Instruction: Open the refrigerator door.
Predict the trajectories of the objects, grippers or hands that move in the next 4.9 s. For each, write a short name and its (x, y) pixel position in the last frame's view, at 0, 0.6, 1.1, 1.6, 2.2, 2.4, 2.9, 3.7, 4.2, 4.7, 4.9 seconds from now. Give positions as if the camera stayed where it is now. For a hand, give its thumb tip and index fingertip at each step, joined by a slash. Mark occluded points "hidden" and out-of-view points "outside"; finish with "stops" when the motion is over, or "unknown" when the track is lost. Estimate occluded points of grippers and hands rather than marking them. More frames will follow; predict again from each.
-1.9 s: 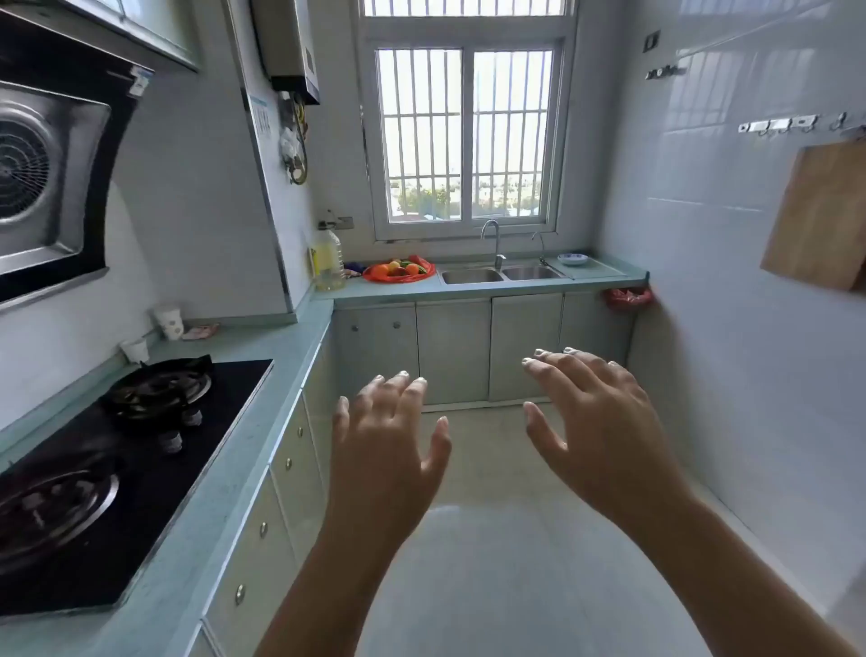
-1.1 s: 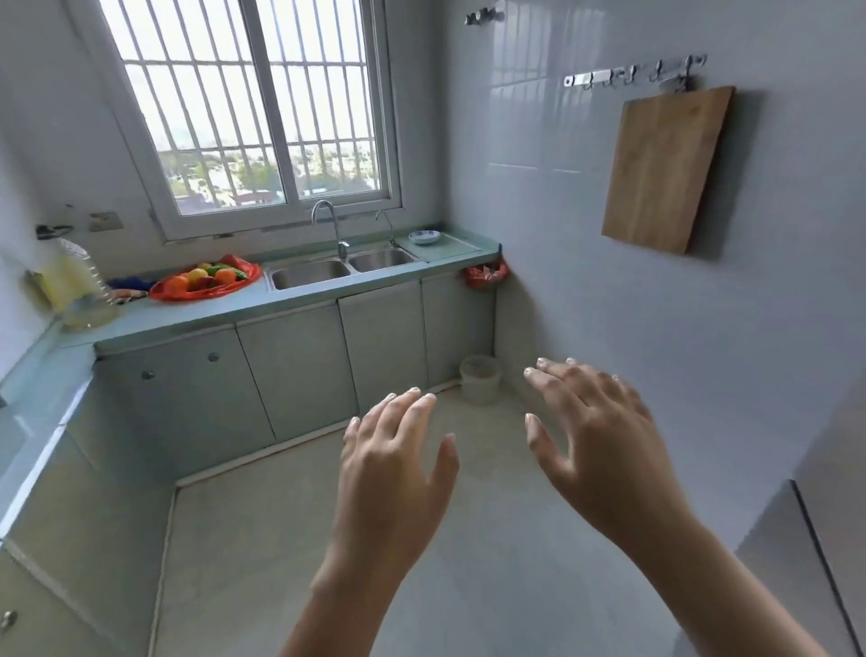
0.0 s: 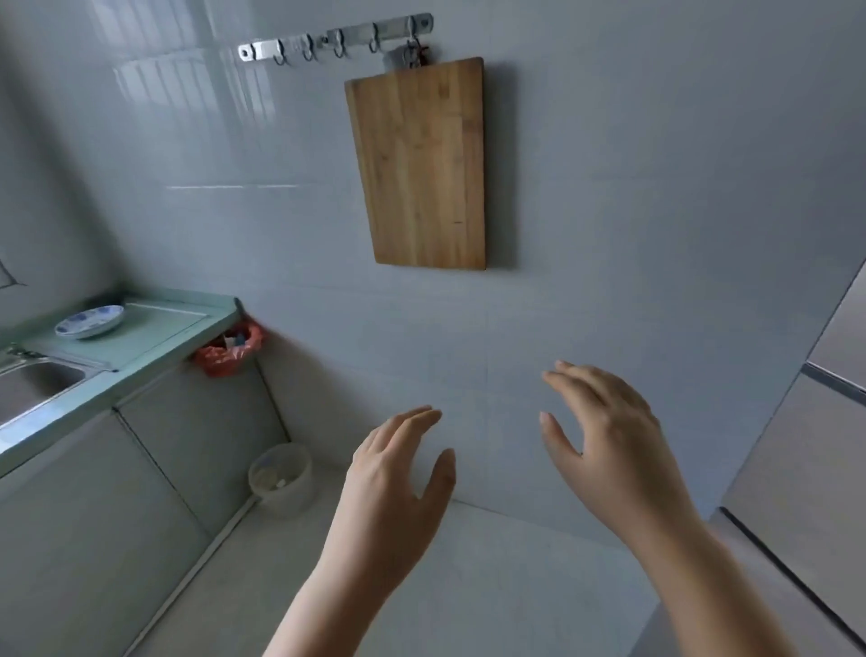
beige upper refrigerator door: (847, 332) (847, 332) (847, 332) (847, 332) outside outside outside outside outside hidden hidden
left hand: (455, 447)/(445, 409) (586, 303)/(595, 284) (697, 271)/(719, 254) (854, 273)/outside outside (863, 272)/outside (791, 296)/(833, 250) (623, 405)/(714, 402) (673, 404)/(764, 412) (816, 492)/outside outside
right hand: (549, 408)/(551, 379) (646, 303)/(660, 294) (740, 294)/(775, 295) outside outside (857, 281)/outside (796, 307)/(861, 300) (646, 436)/(750, 470) (671, 433)/(783, 458) outside outside

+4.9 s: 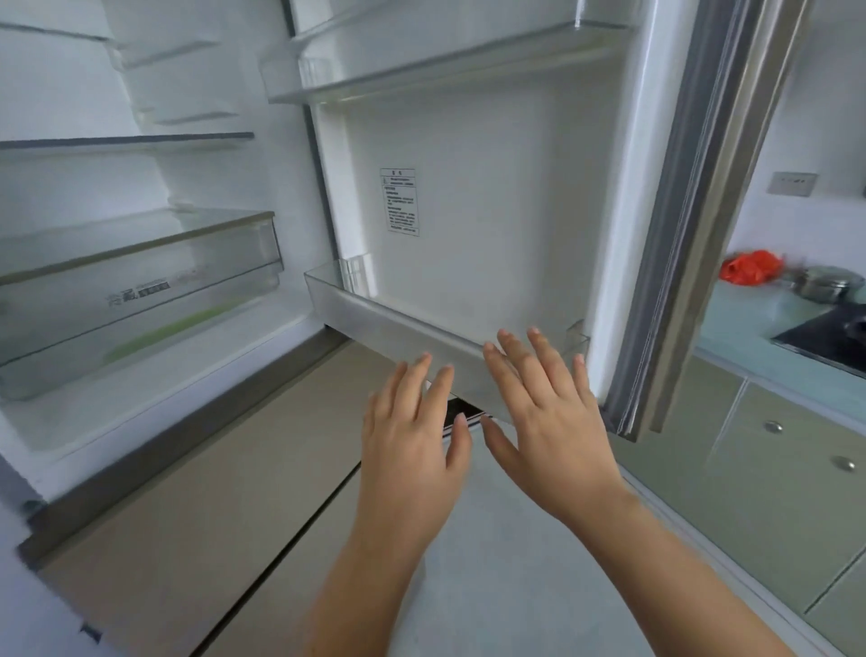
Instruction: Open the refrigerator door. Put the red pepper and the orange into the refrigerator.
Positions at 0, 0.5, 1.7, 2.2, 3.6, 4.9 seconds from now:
beige upper refrigerator door: (507, 203) (523, 154) (505, 163) (505, 163) hidden hidden
left hand: (457, 412)/(445, 374) (553, 322)/(541, 300) (613, 276)/(608, 266) (814, 341)/(822, 327) unknown
right hand: (488, 411)/(493, 347) (586, 336)/(596, 296) (650, 287)/(655, 261) outside unknown

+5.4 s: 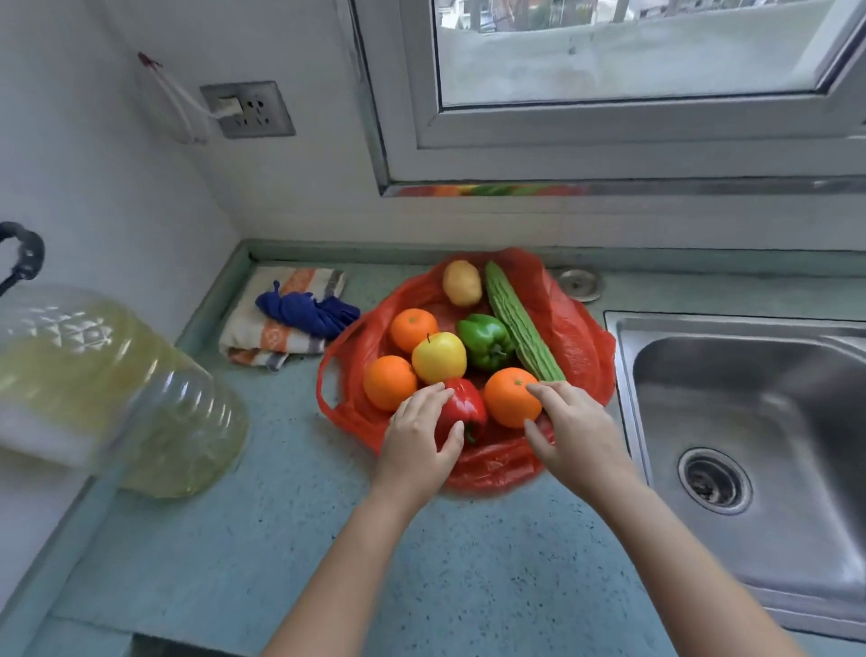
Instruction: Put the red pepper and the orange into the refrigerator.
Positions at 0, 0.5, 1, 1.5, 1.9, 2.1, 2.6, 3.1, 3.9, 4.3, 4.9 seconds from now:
red bell pepper: (461, 406) (461, 406) (457, 426) (461, 432) (465, 416) (518, 420) outside hidden hidden hidden hidden
large orange: (513, 397) (510, 395) (501, 391) (522, 400) (561, 407) (624, 430) outside hidden hidden hidden hidden
left hand: (463, 421)/(455, 388) (478, 417)/(482, 384) (464, 453)/(467, 386) (457, 470)/(464, 397) (486, 445)/(462, 380) (537, 459)/(514, 386) outside unknown
right hand: (528, 426)/(529, 390) (505, 407)/(524, 370) (481, 406)/(514, 357) (498, 415)/(537, 368) (530, 424)/(584, 374) (583, 446)/(662, 401) outside unknown

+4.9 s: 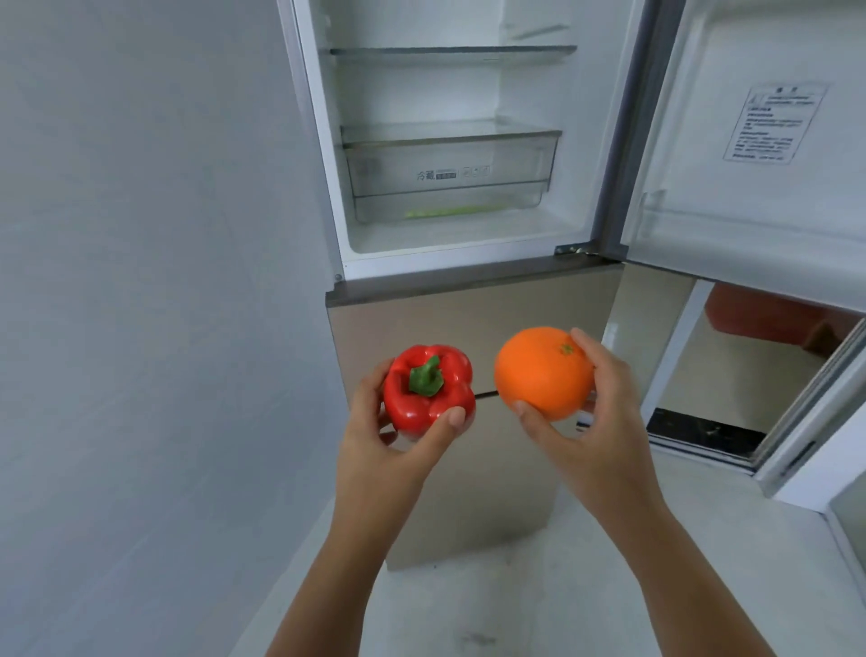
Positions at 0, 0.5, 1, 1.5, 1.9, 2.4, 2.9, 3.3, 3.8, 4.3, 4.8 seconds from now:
red bell pepper: (428, 389) (457, 259) (428, 146) (416, 98) (410, 102) (409, 107) stops
large orange: (544, 373) (545, 264) (488, 142) (485, 45) (465, 1) (439, 17) (440, 23) stops
left hand: (466, 422)/(411, 357) (479, 267)/(450, 236) (442, 143)/(419, 122) (432, 92)/(409, 75) (426, 94)/(407, 81) (416, 86)/(406, 85) (417, 98)/(401, 84) (415, 103)/(400, 81) (407, 113)/(390, 86) (406, 134)/(398, 128) (406, 201)/(393, 196)
right hand: (510, 412)/(564, 330) (522, 292)/(562, 236) (475, 169)/(498, 122) (472, 73)/(502, 18) (455, 23)/outside (436, 29)/outside (438, 30)/outside (440, 28)/outside (451, 29)/(452, 7) (440, 106)/(440, 95) (434, 188)/(427, 181)

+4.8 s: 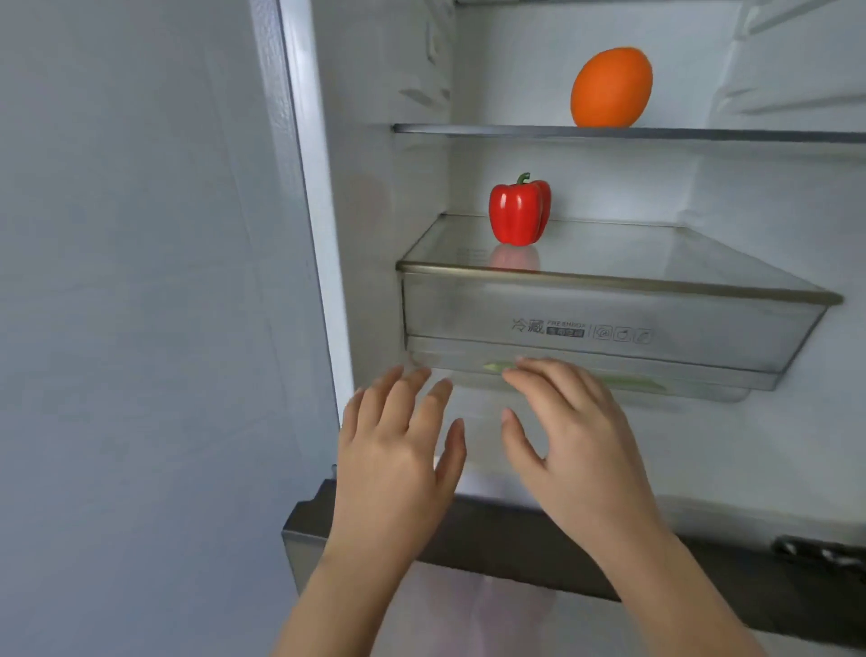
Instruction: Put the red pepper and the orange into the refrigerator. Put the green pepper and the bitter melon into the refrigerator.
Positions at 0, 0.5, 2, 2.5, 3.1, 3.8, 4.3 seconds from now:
left hand: (451, 414)/(438, 386) outside/(153, 638) unknown
right hand: (515, 403)/(511, 373) (275, 615)/(274, 549) unknown

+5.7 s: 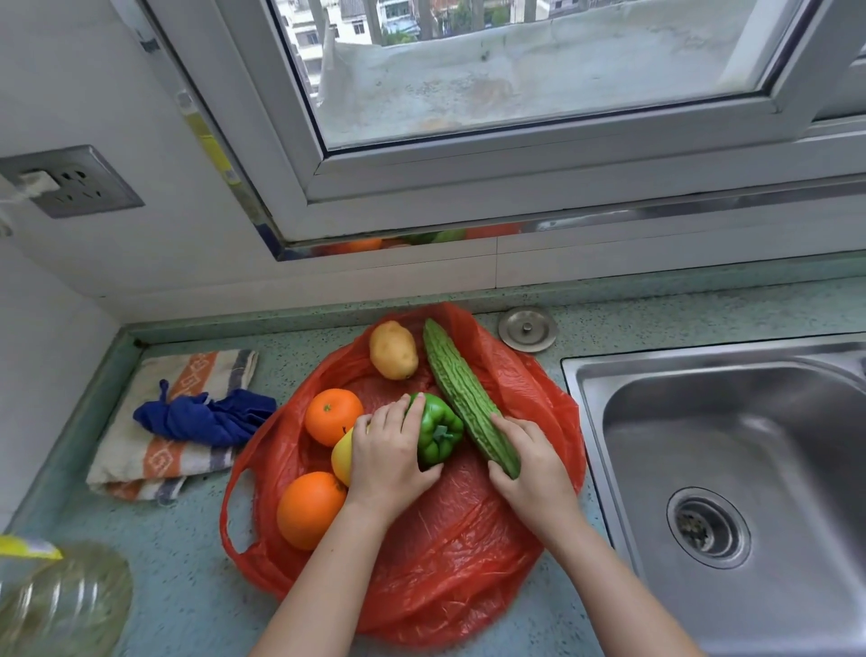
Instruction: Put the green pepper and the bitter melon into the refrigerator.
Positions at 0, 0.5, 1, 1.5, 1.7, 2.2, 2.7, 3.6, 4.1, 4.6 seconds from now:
green bell pepper: (433, 428) (435, 426) (481, 560) outside hidden hidden hidden hidden hidden hidden
long green bitter melon: (471, 400) (492, 400) (611, 524) outside hidden hidden hidden hidden hidden hidden
left hand: (439, 490)/(417, 413) (459, 465)/(409, 393) outside/(467, 505) outside unknown
right hand: (490, 463)/(489, 411) (511, 475)/(512, 416) outside/(646, 546) outside unknown

